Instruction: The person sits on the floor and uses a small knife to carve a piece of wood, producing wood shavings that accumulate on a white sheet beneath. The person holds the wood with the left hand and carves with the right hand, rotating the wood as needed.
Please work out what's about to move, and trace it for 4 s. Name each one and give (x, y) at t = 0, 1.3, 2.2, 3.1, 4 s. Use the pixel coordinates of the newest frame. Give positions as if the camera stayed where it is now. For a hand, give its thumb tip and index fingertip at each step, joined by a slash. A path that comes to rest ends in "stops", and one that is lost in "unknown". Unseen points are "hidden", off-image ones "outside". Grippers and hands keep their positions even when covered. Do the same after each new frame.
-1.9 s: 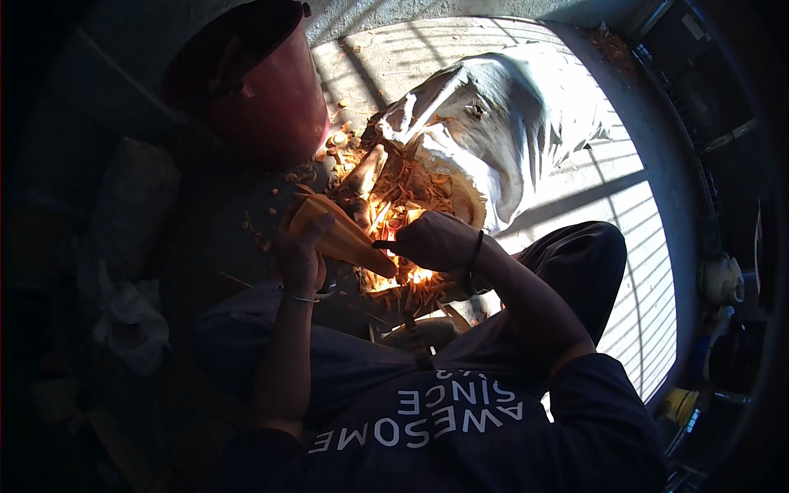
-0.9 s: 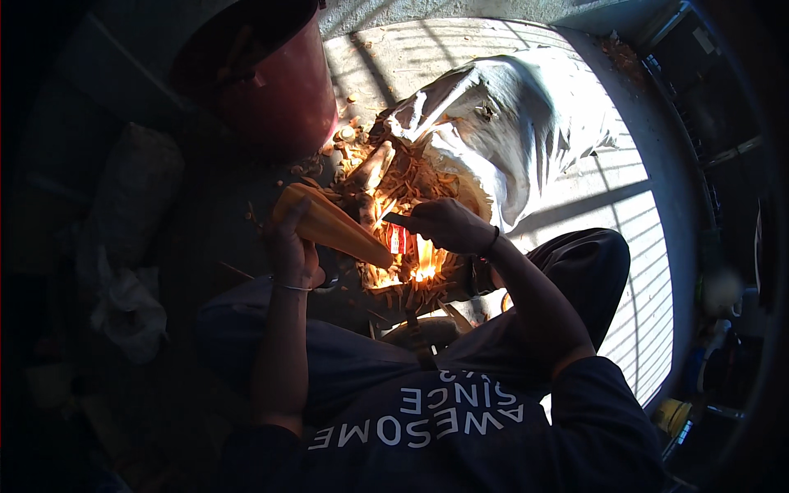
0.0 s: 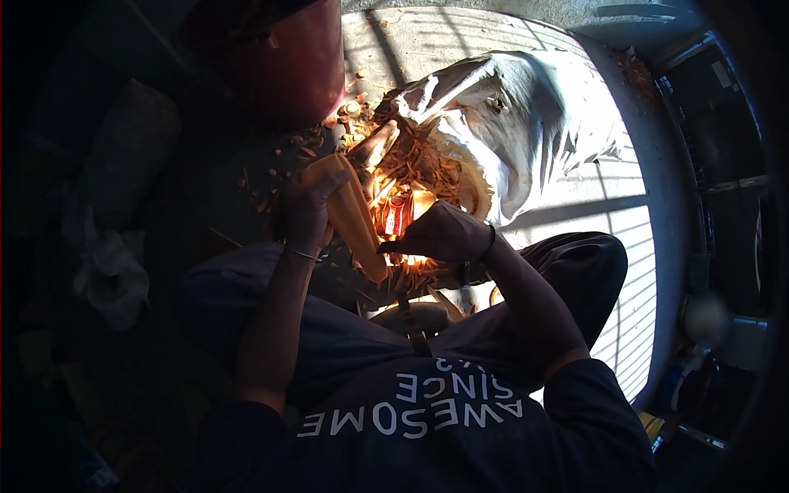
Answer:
small knife with pink handle: (402, 248) (407, 254) (398, 254) (400, 256) (402, 192)
tapered orange wood piece: (350, 214) (331, 205) (341, 209) (340, 208) (368, 199)
left hand: (347, 174)/(333, 160) (321, 163)/(307, 151) (328, 167)/(318, 159) (325, 168)/(315, 157) (357, 184)/(341, 161)
right hand: (399, 251)/(420, 252) (404, 257)/(426, 256) (397, 258)/(420, 256) (394, 260)/(413, 259) (403, 209)/(392, 183)

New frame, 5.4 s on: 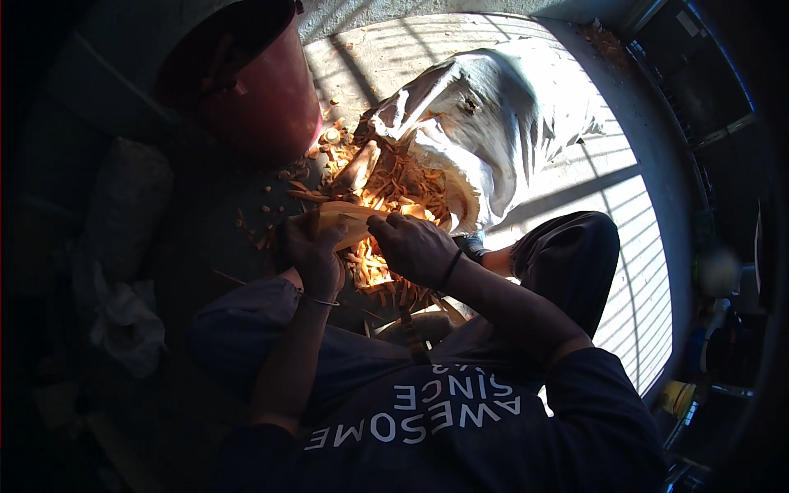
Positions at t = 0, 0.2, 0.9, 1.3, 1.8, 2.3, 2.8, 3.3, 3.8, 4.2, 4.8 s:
small knife with pink handle: (385, 222) (386, 223) (394, 220) (378, 212) (382, 219) (393, 220) (396, 229) (406, 194) (395, 226) (385, 210) (400, 180)
tapered orange wood piece: (355, 226) (352, 226) (343, 224) (369, 241) (365, 239) (374, 239) (387, 256) (382, 247) (384, 258) (373, 261) (364, 257)
left hand: (341, 227)/(316, 213) (337, 228)/(314, 214) (326, 224)/(306, 209) (349, 233)/(334, 207) (348, 233)/(332, 208) (355, 235)/(340, 205) (372, 246)/(364, 215) (364, 249)/(358, 212) (368, 251)/(363, 214) (369, 248)/(365, 216) (346, 225)/(355, 210)
right hand: (381, 240)/(380, 227) (383, 241)/(379, 228) (397, 235)/(396, 229) (394, 226)/(385, 219) (400, 230)/(392, 225) (383, 228)/(383, 209) (389, 238)/(384, 217) (400, 201)/(401, 189) (388, 233)/(390, 226) (392, 216)/(397, 212) (393, 200)/(401, 185)

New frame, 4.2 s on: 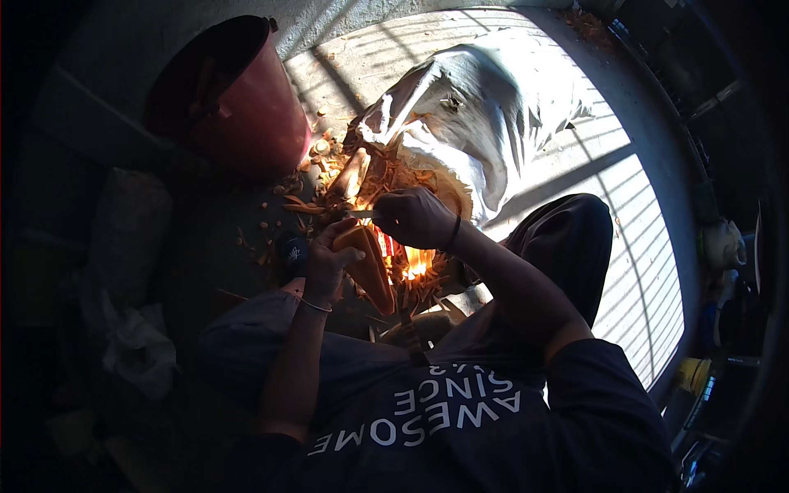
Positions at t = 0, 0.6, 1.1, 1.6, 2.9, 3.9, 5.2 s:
small knife with pink handle: (374, 216) (387, 185) (365, 243) (368, 219) (413, 177) (376, 179) (379, 177)
tapered orange wood piece: (367, 266) (358, 264) (347, 252) (339, 254) (348, 226) (339, 218) (352, 227)
left hand: (362, 254)/(355, 223) (337, 234)/(345, 219) (305, 233)/(325, 215) (296, 225)/(317, 213) (300, 227)/(326, 210) (319, 228)/(349, 228) (332, 238)/(361, 238)
right hand: (381, 221)/(386, 217) (380, 205)/(388, 189) (359, 255)/(359, 245) (370, 231)/(377, 224) (384, 200)/(384, 193) (375, 206)/(373, 197) (382, 196)/(382, 188)

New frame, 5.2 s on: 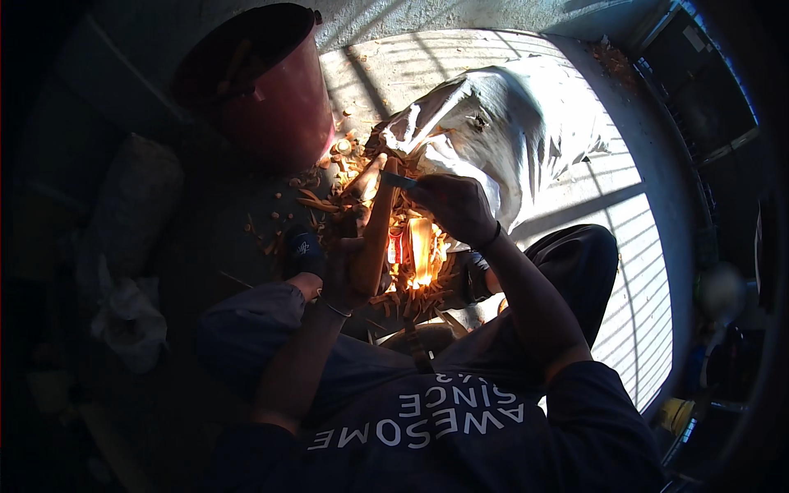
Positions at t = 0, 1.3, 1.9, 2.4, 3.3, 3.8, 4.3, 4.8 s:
small knife with pink handle: (412, 185) (423, 170) (507, 139) (411, 212) (435, 186) (421, 201) (411, 215) (402, 241)
tapered orange wood piece: (376, 229) (376, 231) (375, 231) (379, 219) stops
left hand: (355, 237)/(384, 241) (355, 236)/(389, 242) (358, 240)/(384, 245) (355, 230)/(370, 222) (375, 256)/(375, 209) (354, 235)/(378, 209) (378, 256)/(375, 211) (378, 253)/(372, 209)
right hand: (412, 203)/(412, 195) (421, 180)/(422, 180) (465, 145)/(475, 144) (416, 213)/(422, 215) (417, 210)/(415, 191) (406, 215)/(403, 209) (411, 222)/(411, 218) (403, 242)/(400, 243)

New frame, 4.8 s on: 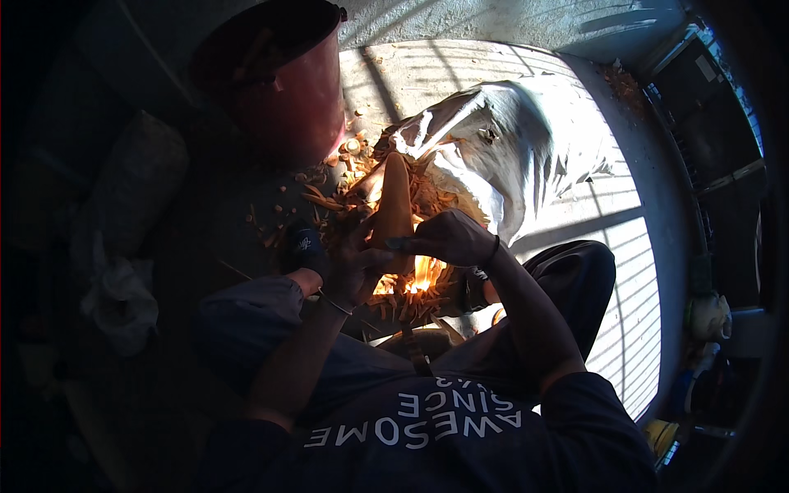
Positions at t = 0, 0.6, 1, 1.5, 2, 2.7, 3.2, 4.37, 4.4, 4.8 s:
small knife with pink handle: (411, 245) (415, 231) (424, 216) (445, 202) (477, 181) (474, 181) (448, 198) hidden hidden (452, 223)
tapered orange wood piece: (393, 217) (396, 221) (399, 226) (400, 224) (405, 225) (394, 209) (393, 207) (400, 216) (399, 217) (319, 98)
left hand: (386, 255)/(382, 210) (385, 266)/(386, 214) (397, 256)/(390, 216) (381, 236)/(387, 215) (402, 253)/(392, 218) (385, 239)/(387, 214) (383, 241)/(378, 215) (386, 247)/(391, 225) (385, 246)/(390, 225) (278, 96)/(280, 81)
right hand: (412, 246)/(408, 246) (414, 235)/(429, 239) (422, 219)/(430, 226) (419, 213)/(430, 196) (451, 173)/(451, 182) (438, 198)/(437, 174) (423, 210)/(447, 207) (438, 204)/(441, 195) (438, 203)/(440, 195) (428, 217)/(430, 217)

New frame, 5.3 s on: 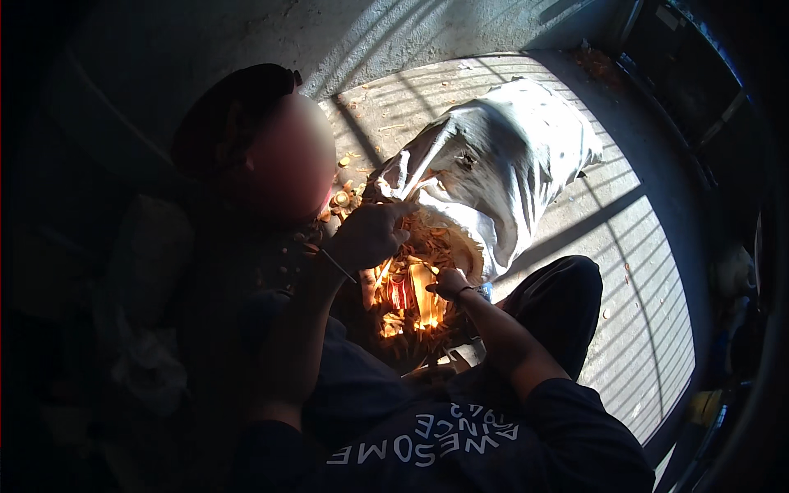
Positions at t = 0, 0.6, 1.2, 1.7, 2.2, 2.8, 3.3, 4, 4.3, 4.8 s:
small knife with pink handle: (439, 282) hidden hidden hidden (414, 148) (430, 121) (411, 154) (464, 130) (439, 128) (424, 149)
stack of long orange wood slabs: (424, 292) (426, 280) (412, 266) (325, 161) (304, 167) (359, 159) (378, 194) (378, 201) (375, 203) (377, 195)
left hand: (401, 223)/(407, 202) (366, 208)/(353, 186) (356, 201)/(342, 185) (305, 160)/(338, 150) (285, 161)/(316, 144) (336, 146)/(357, 145) (370, 167)/(389, 167) (359, 183)/(373, 179) (358, 184)/(376, 184) (366, 175)/(387, 183)
right hand: (422, 293)/(437, 283) (416, 300)/(442, 285) (400, 272)/(423, 259) (336, 211)/(299, 145) (418, 155)/(412, 141) (432, 131)/(425, 131) (417, 157)/(422, 156) (451, 115)/(445, 128) (440, 126)/(436, 142) (438, 156)/(415, 146)

